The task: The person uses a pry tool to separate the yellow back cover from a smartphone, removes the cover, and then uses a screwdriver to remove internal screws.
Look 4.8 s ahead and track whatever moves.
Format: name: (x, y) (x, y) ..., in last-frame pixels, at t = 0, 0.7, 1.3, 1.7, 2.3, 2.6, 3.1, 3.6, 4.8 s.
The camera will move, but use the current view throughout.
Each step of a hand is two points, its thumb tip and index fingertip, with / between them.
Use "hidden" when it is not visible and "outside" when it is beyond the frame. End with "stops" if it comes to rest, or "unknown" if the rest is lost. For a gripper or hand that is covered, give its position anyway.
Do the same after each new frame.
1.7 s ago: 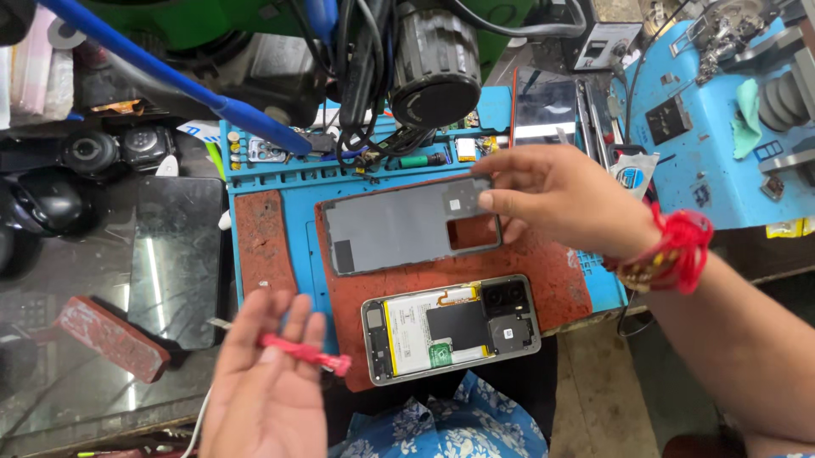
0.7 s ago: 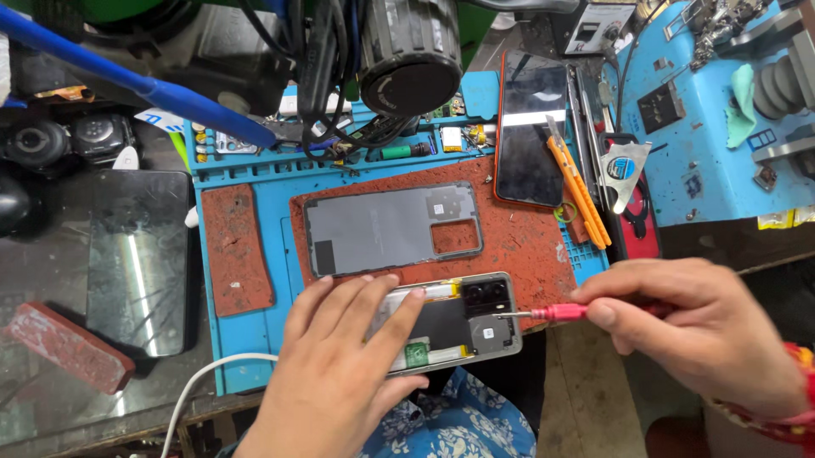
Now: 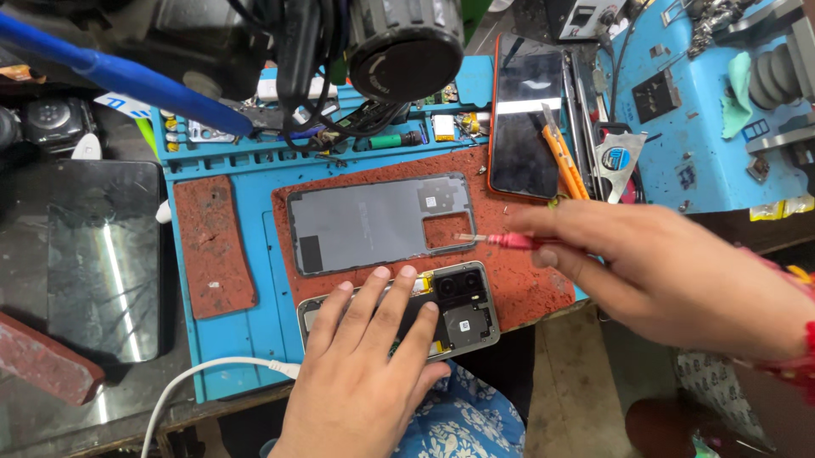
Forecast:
red precision screwdriver: (528, 240) (427, 316) (424, 329) (423, 331) (430, 336) (432, 344) (445, 322) (437, 271) (423, 255)
left hand: (446, 380)/(430, 313) (435, 373)/(414, 323) (431, 371)/(414, 331) (431, 373)/(413, 337) (429, 375)/(413, 337) (430, 381)/(413, 341) (428, 377)/(419, 326) (433, 378)/(416, 320) (431, 376)/(416, 314)
right hand: (544, 262)/(511, 218) (453, 326)/(447, 304) (452, 339)/(446, 312) (451, 337)/(446, 312) (457, 335)/(457, 312) (446, 332)/(454, 313) (468, 323)/(470, 306) (465, 317)/(436, 265) (467, 311)/(445, 256)

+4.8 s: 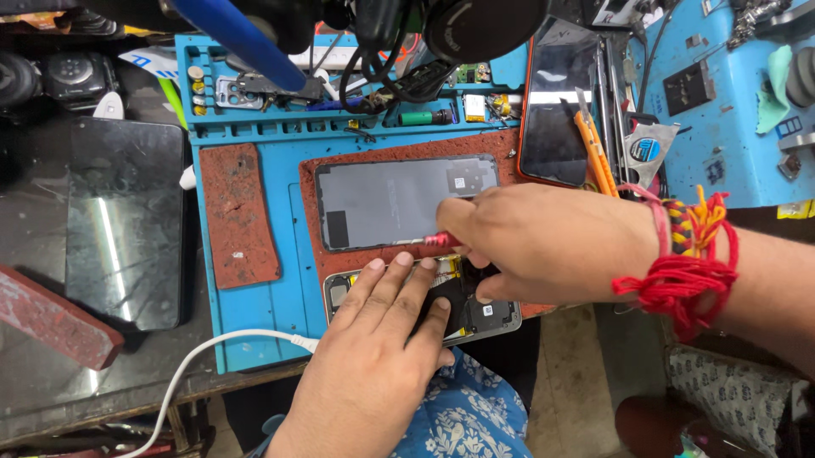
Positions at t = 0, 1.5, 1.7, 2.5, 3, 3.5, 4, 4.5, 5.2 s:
red precision screwdriver: (450, 239) (433, 247) (433, 247) (435, 244) (440, 243) (550, 175) (509, 221) stops
long metal tweezers: (613, 104) (613, 104) (613, 104) (613, 104) (613, 104) (613, 104) (613, 104) (613, 109) (521, 256)
left hand: (452, 362)/(440, 299) (453, 361)/(442, 300) (453, 362)/(443, 298) (462, 328)/(456, 274) (448, 318)/(458, 280) (441, 315)/(440, 280) (435, 316)/(439, 278) (439, 319)/(445, 281) (443, 328)/(443, 289)
right hand: (492, 299)/(471, 241) (482, 295)/(448, 245) (484, 293)/(446, 246) (480, 289)/(443, 244) (487, 292)/(452, 241) (531, 194)/(537, 163) (618, 148)/(640, 133) (621, 135)/(628, 113) (539, 280)/(533, 264)

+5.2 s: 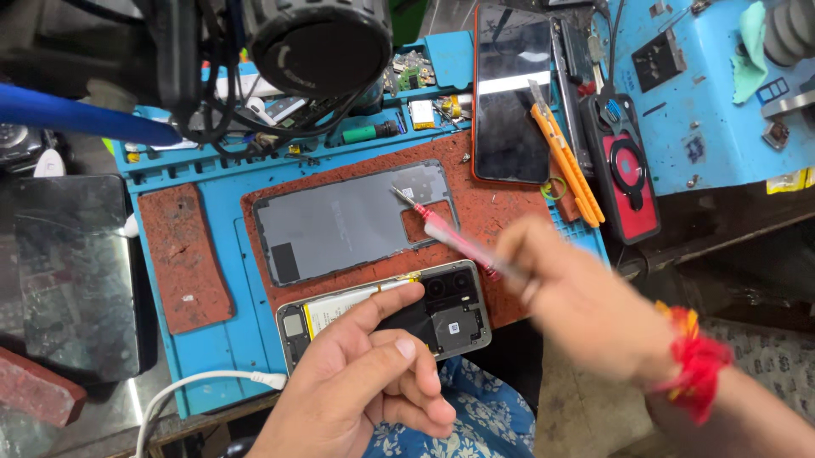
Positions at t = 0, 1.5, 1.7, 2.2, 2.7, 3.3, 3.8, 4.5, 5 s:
opened smartphone with exposed battery: (383, 319) (373, 306) (374, 304) (372, 303) (371, 302) (370, 305) stops
long metal tweezers: (480, 256) (485, 305) (505, 287) (615, 219) (591, 252) (622, 292) (595, 348) (611, 262) (614, 263)
left hand: (402, 341)/(412, 296) (457, 325)/(430, 305) (442, 309)/(427, 299) (425, 308)/(430, 302) (420, 310)/(428, 299) (423, 310)/(429, 302) (426, 310)/(431, 305) (429, 313)/(433, 306) (443, 314)/(437, 308)
right hand: (506, 278)/(501, 260) (460, 317)/(477, 262) (483, 337)/(487, 264) (653, 224)/(575, 261) (570, 317)/(568, 257) (528, 301)/(562, 279) (504, 324)/(546, 321) (514, 289)/(548, 271) (513, 291)/(546, 276)

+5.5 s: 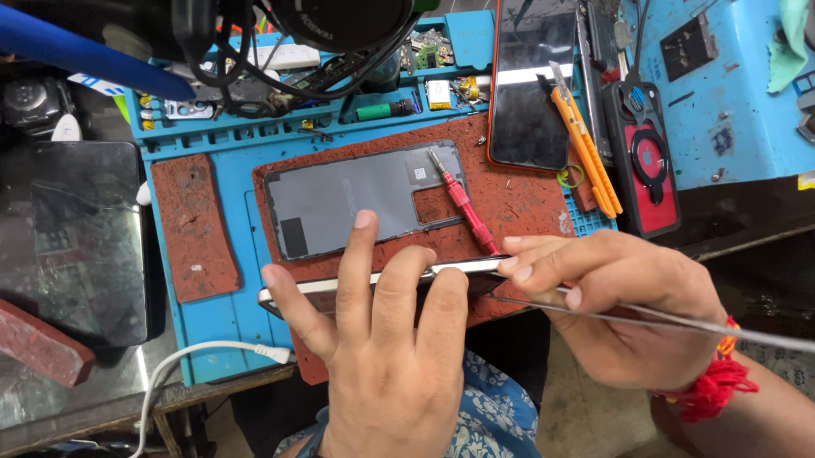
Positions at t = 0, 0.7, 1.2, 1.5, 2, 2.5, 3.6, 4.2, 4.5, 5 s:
long metal tweezers: (649, 319) (651, 287) (654, 263) (655, 259) (654, 255) (652, 339) (659, 267) (660, 265) (659, 304) (653, 293)
left hand: (453, 295)/(451, 281) (461, 299)/(455, 286) (461, 301)/(455, 288) (461, 301)/(455, 288) (459, 299)/(454, 289) (454, 294)/(452, 283) (461, 298)/(452, 288) (465, 301)/(455, 289) (481, 307)/(466, 299) (485, 304)/(474, 300)
right hand: (536, 303)/(575, 293) (541, 288)/(575, 275) (541, 279)/(572, 270) (542, 280)/(574, 271) (540, 280)/(570, 268) (549, 304)/(588, 305) (555, 278)/(595, 267) (554, 277)/(595, 269) (548, 293)/(586, 287) (551, 294)/(591, 287)

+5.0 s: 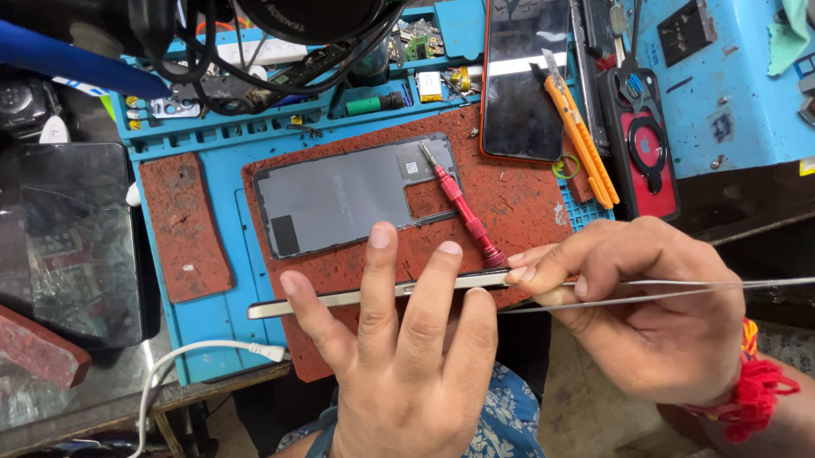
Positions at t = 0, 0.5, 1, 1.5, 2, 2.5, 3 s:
opened smartphone with exposed battery: (379, 295) (379, 297) (377, 276) (377, 268) (379, 268) (379, 273) (383, 283)
long metal tweezers: (657, 290) (660, 279) (656, 220) (645, 256) (634, 269) (607, 220) (633, 224)
left hand: (484, 303)/(473, 299) (489, 310)/(473, 304) (491, 298)/(487, 272) (473, 281)/(485, 235) (481, 283)/(488, 244) (488, 289)/(493, 252) (496, 294)/(506, 258)
right hand: (551, 292)/(592, 284) (552, 290)/(591, 283) (545, 255)/(584, 240) (553, 255)/(606, 253) (548, 261)/(596, 259) (564, 246)/(590, 225) (560, 259)/(598, 239)

